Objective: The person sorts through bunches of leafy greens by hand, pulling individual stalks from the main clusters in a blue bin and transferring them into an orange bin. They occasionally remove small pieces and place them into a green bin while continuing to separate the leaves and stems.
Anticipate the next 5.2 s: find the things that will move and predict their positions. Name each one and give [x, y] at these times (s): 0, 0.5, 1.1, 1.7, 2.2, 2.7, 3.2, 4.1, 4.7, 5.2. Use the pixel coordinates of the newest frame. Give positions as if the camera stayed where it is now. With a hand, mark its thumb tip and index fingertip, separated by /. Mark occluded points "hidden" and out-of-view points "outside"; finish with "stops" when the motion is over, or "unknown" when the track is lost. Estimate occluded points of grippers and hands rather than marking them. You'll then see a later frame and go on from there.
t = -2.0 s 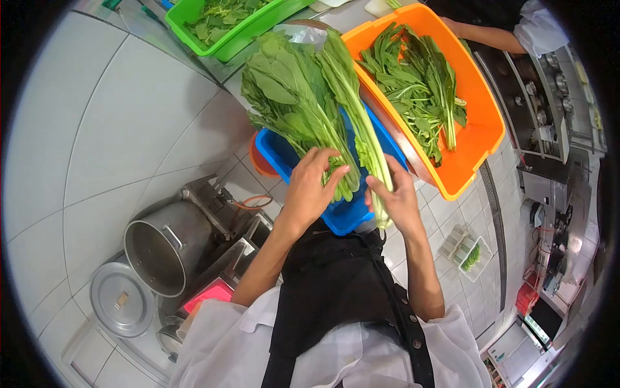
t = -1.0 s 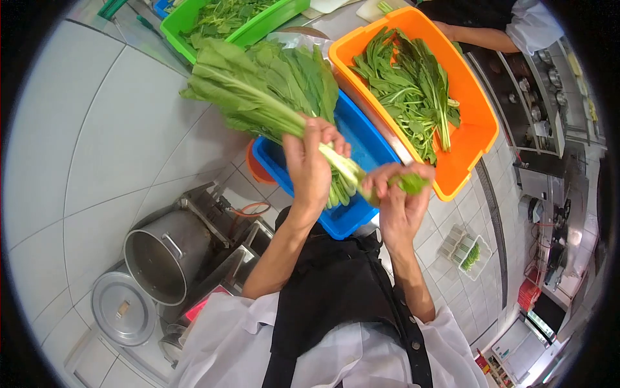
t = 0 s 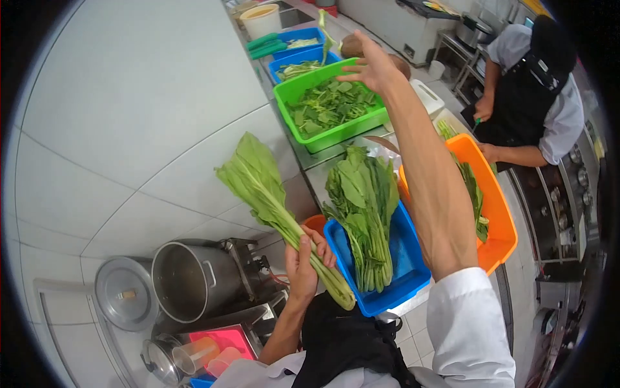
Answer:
broad-leafed mustard green bunch: [281, 218] [360, 212] [388, 219] [405, 203] [418, 204] [431, 199] [396, 233] [463, 222] [455, 212] [456, 215]
small leafy sprig: [326, 39] [331, 44] [335, 51] stops
left hand: [303, 234]/[313, 231] [379, 236]/[381, 229] [399, 230]/[401, 227] [413, 228]/[412, 218] [421, 233]/[419, 239] [426, 235]/[424, 245] [397, 219]/[405, 224] [457, 237]/[456, 226] [457, 236]/[449, 234] [447, 238]/[440, 237]
right hand: [356, 39]/[352, 49] [381, 258]/[380, 252] [423, 269]/[424, 259] [424, 242]/[434, 228] [432, 213]/[445, 192] [457, 211]/[460, 203] [497, 214]/[489, 209] [491, 238]/[473, 222] [483, 227]/[475, 212] [486, 228]/[478, 214]

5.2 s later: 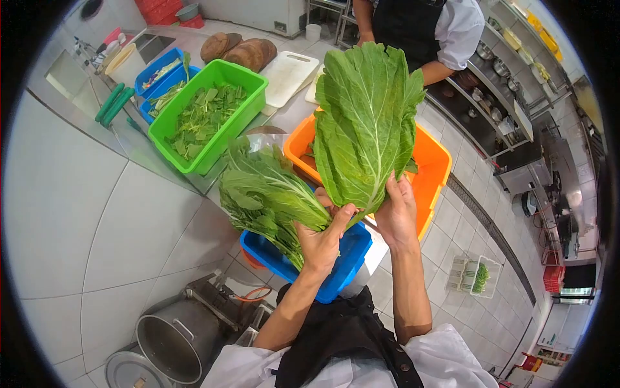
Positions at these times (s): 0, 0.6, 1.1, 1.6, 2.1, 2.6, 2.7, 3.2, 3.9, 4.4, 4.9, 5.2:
broad-leafed mustard green bunch: [349, 175] [344, 180] [340, 188] [349, 181] [344, 183] [341, 182] [340, 183] [334, 203] [345, 211] [353, 232] [347, 239] [344, 234]
handful of torn leaf scraps: hidden hidden hidden hidden hidden hidden hidden hidden [486, 83] [371, 175] [377, 212] [402, 180]
left hand: [349, 205]/[341, 207] [344, 221]/[337, 218] [349, 233]/[337, 229] [353, 206]/[347, 197] [348, 208]/[343, 201] [355, 216]/[346, 206] [350, 216]/[347, 207] [344, 222]/[341, 214] [350, 238]/[346, 228] [347, 253]/[328, 238] [316, 251]/[305, 229] [332, 256]/[314, 231]
right hand: [394, 170]/[379, 159] [390, 177]/[374, 165] [391, 183]/[373, 172] [402, 157]/[395, 135] [408, 99]/[406, 97] [370, 112]/[380, 118] [372, 115]/[379, 117] [370, 128]/[373, 125] [476, 94]/[474, 90] [372, 189]/[380, 161] [362, 239]/[365, 220] [376, 165]/[377, 170]

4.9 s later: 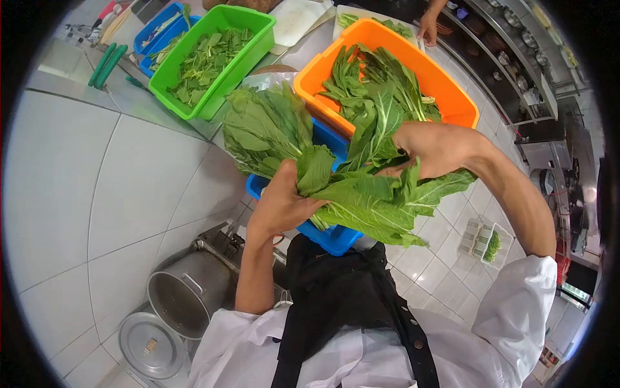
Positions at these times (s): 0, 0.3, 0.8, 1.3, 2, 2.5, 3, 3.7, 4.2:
broad-leafed mustard green bunch: [363, 184] [360, 179] [316, 150] [310, 116] [301, 161] [290, 151] [290, 145] [333, 143] [386, 138]
handful of torn leaf scraps: [399, 155] [430, 122] [515, 91] [371, 165] [366, 179] [370, 186] [375, 178] [388, 171] [430, 116]
left hand: [328, 197]/[316, 172] [345, 203]/[325, 174] [328, 165]/[313, 153] [332, 120]/[319, 125] [275, 136]/[309, 118] [275, 145]/[279, 123] [275, 127]/[272, 115] [288, 100]/[290, 96] [356, 189]/[356, 186]
right hand: [381, 186]/[385, 164] [399, 101]/[400, 108] [506, 71]/[492, 77] [358, 169]/[357, 142] [333, 192]/[343, 184] [339, 211]/[340, 204] [346, 197]/[346, 188] [340, 190]/[352, 183] [382, 118]/[393, 119]

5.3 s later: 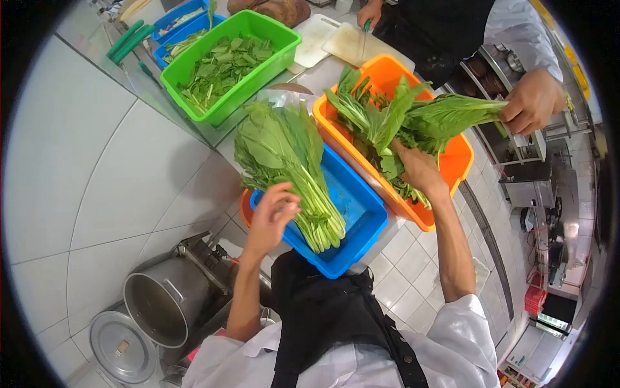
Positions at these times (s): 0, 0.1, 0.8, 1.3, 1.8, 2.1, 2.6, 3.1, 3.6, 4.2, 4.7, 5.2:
broad-leafed mustard green bunch: [383, 131] [386, 133] [401, 168] stops
handful of torn leaf scraps: [392, 170] [396, 172] [309, 172] [190, 31] [184, 44] stops
pale-stemmed bunch of greens: hidden hidden hidden hidden [296, 170] [309, 179] [315, 193] [307, 180] stops
long-stemmed bunch of greens: hidden hidden hidden hidden hidden hidden [331, 181] [339, 179] [366, 154] [360, 155] [473, 131] [509, 100]
single thin leafy stalk: hidden hidden hidden hidden hidden hidden hidden hidden hidden [349, 170] [393, 166] [417, 142]
left hand: [296, 206]/[292, 187] [272, 208]/[269, 192] [289, 185]/[268, 146] [217, 224]/[193, 210] [279, 217]/[276, 211] [300, 204]/[279, 192] [305, 202]/[281, 196] [312, 215]/[285, 201] [337, 212]/[332, 189] [379, 202]/[384, 179] [370, 214]/[375, 226] [436, 166]/[429, 144]
right hand: [405, 171]/[394, 138] [407, 176]/[396, 143] [291, 180]/[290, 162] outside [321, 195]/[328, 186] [321, 214]/[332, 200] [332, 211]/[343, 192] [353, 204]/[357, 195] [397, 190]/[398, 165] [409, 247]/[409, 208] [484, 183]/[479, 159] [503, 160]/[505, 139]

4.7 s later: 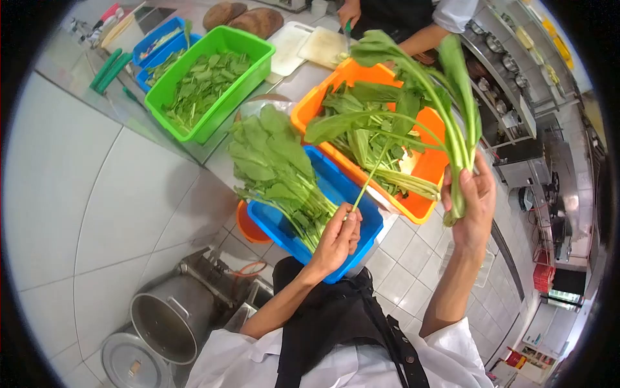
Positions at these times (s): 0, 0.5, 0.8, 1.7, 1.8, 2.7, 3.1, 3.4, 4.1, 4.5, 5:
long-stemmed bunch of greens: [446, 116] [480, 80] [356, 139] [289, 164] [287, 168] [319, 164] [320, 165] [334, 163] [333, 163] [326, 169] [311, 163]
single thin leafy stalk: [378, 163] [399, 136] [396, 150] stops
left hand: [356, 213]/[362, 225] [416, 158]/[408, 136] [359, 132]/[368, 127] [318, 177]/[309, 166] [324, 182]/[315, 166] [351, 215]/[350, 206] [352, 201]/[350, 189] [362, 204]/[358, 200] [339, 219]/[339, 209] [337, 221]/[337, 225] [333, 201]/[332, 188]
right hand: [463, 168]/[457, 144] [481, 141]/[482, 120] [387, 168]/[383, 163] [346, 201]/[359, 201] [350, 202]/[359, 199] [402, 84]/[403, 76] [430, 83]/[387, 74] [415, 84]/[404, 71] [399, 113]/[407, 123] [471, 57]/[450, 58] [383, 129]/[377, 137]

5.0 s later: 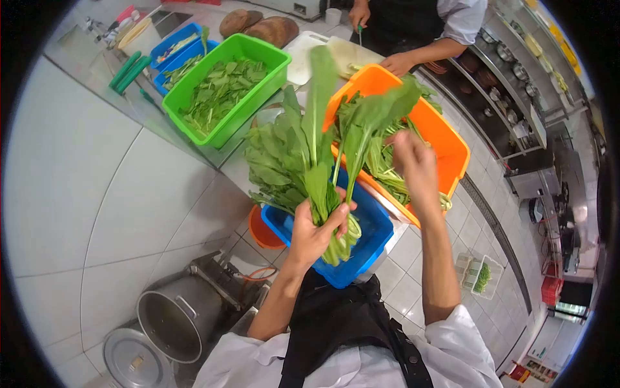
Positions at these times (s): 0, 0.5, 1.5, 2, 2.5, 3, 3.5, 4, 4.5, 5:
long-stemmed bunch of greens: [325, 170] [318, 177] [360, 173] [343, 177] [355, 175] [387, 177] [409, 165] [385, 168] [398, 162] [409, 176]
left hand: [345, 207]/[344, 195] [329, 193]/[333, 170] [359, 222]/[360, 210] [359, 210]/[356, 194] [341, 192]/[334, 168] [305, 175]/[316, 174] [290, 144]/[312, 132] [345, 146]/[328, 121] [306, 131]/[333, 124] [276, 116]/[312, 102]
right hand: [394, 139]/[388, 146] [376, 193]/[375, 200] [437, 123]/[431, 119] [402, 163]/[386, 147] [349, 211]/[359, 191] [382, 207]/[377, 195] [411, 198]/[394, 195] [396, 206]/[378, 203] [412, 197]/[390, 206] [395, 203]/[389, 189]

